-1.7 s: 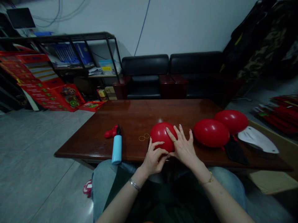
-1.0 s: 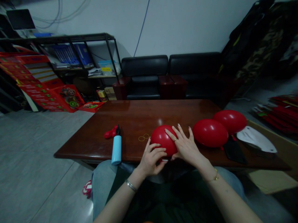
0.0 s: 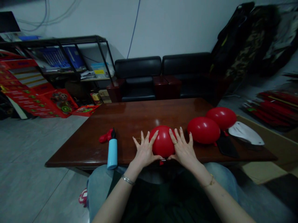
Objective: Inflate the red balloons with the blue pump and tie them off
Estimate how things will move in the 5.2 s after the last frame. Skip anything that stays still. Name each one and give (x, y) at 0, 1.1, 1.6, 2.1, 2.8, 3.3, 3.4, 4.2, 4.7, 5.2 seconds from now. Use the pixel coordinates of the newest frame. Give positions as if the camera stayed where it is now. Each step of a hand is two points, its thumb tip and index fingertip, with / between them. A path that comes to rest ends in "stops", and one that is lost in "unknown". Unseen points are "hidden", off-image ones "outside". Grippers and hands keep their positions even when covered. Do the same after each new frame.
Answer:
inflated red balloon: (162, 141) (167, 127) (178, 112) (190, 103) (196, 102) (196, 105) (196, 106) (196, 109) stops
left hand: (162, 159)/(156, 132) (167, 142)/(163, 118) (176, 126)/(173, 103) (188, 116)/(185, 94) (194, 112)/(192, 93) (196, 114)/(190, 97) (196, 115)/(190, 97) (199, 117)/(192, 102) stops
right hand: (168, 155)/(171, 131) (172, 140)/(177, 118) (181, 124)/(189, 103) (191, 115)/(202, 93) unknown

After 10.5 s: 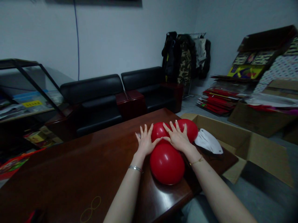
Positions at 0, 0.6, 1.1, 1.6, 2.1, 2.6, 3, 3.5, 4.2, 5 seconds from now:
inflated red balloon: (167, 163) (167, 163) (167, 163) (167, 163) (167, 163) (167, 163) (186, 185) (182, 162) (183, 163) (186, 167)
left hand: (161, 138)/(152, 124) (148, 152)/(138, 134) (108, 200)/(95, 182) outside outside outside/(150, 193) (182, 216)/(169, 179) (181, 186)/(169, 160) unknown
right hand: (162, 137)/(164, 124) (150, 150)/(150, 132) (117, 198)/(120, 173) outside/(100, 200) outside/(100, 204) outside/(196, 190) (191, 209)/(205, 181) (189, 179)/(195, 159) (187, 183)/(196, 162) (178, 192)/(189, 168)

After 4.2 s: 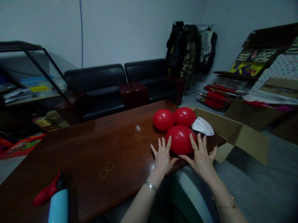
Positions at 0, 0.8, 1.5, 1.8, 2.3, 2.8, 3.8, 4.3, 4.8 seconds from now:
blue hand pump: (59, 204) (59, 204) (59, 204) (59, 204) (59, 204) (69, 202) (118, 164) (123, 163) (121, 166)
uninflated red balloon: (42, 197) (42, 197) (42, 197) (42, 197) (42, 197) (52, 186) (90, 160) (89, 166) (89, 166)
right hand: (182, 151)/(191, 135) (176, 154)/(185, 137) (122, 181)/(119, 161) (86, 209)/(81, 185) outside/(57, 204) (59, 215)/(75, 190) (120, 168)/(124, 160) (123, 168)/(126, 155) (119, 170)/(120, 157)

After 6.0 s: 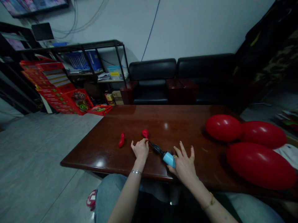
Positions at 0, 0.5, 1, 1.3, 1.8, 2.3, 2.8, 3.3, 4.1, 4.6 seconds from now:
blue hand pump: (169, 160) (169, 160) (168, 158) (167, 157) (165, 157) (165, 158) (167, 159) (166, 160) (170, 166) (175, 169)
uninflated red balloon: (145, 133) (146, 133) (146, 135) (146, 135) (145, 136) (144, 140) (144, 141) (145, 139) (137, 130) (141, 130)
left hand: (147, 141)/(148, 140) (149, 142)/(150, 141) (151, 143)/(152, 140) (150, 137)/(148, 139) (148, 132)/(153, 134) (148, 136)/(150, 140) (148, 136)/(150, 139) (148, 135)/(152, 140) (145, 133)/(148, 139) (149, 134)/(153, 140)
right hand: (169, 163)/(172, 158) (169, 164)/(171, 159) (167, 162)/(170, 158) (167, 161)/(170, 157) (164, 160)/(167, 156) (164, 160)/(167, 156) (166, 162)/(170, 158) (165, 166)/(170, 159) (172, 173)/(177, 169) (176, 174)/(181, 171)

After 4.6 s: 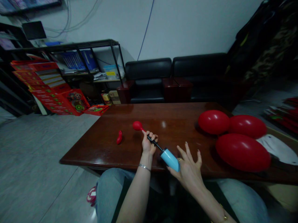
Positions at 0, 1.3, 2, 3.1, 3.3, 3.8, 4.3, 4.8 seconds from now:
blue hand pump: (169, 159) (165, 156) (173, 160) (167, 156) (164, 156) (170, 161) (168, 164) (167, 156)
uninflated red balloon: (137, 126) (139, 127) (138, 126) (144, 127) (141, 127) (142, 128) (134, 127) (141, 129)
left hand: (145, 130)/(149, 135) (143, 131)/(147, 136) (144, 131)/(148, 135) (150, 132)/(152, 137) (147, 132)/(149, 137) (151, 133)/(153, 137) (142, 130)/(144, 136) (150, 133)/(152, 138)
right hand: (170, 164)/(175, 162) (165, 159)/(169, 157) (174, 165)/(178, 164) (168, 161)/(173, 161) (164, 160)/(168, 159) (170, 166)/(176, 164) (169, 170)/(173, 166) (167, 161)/(171, 160)

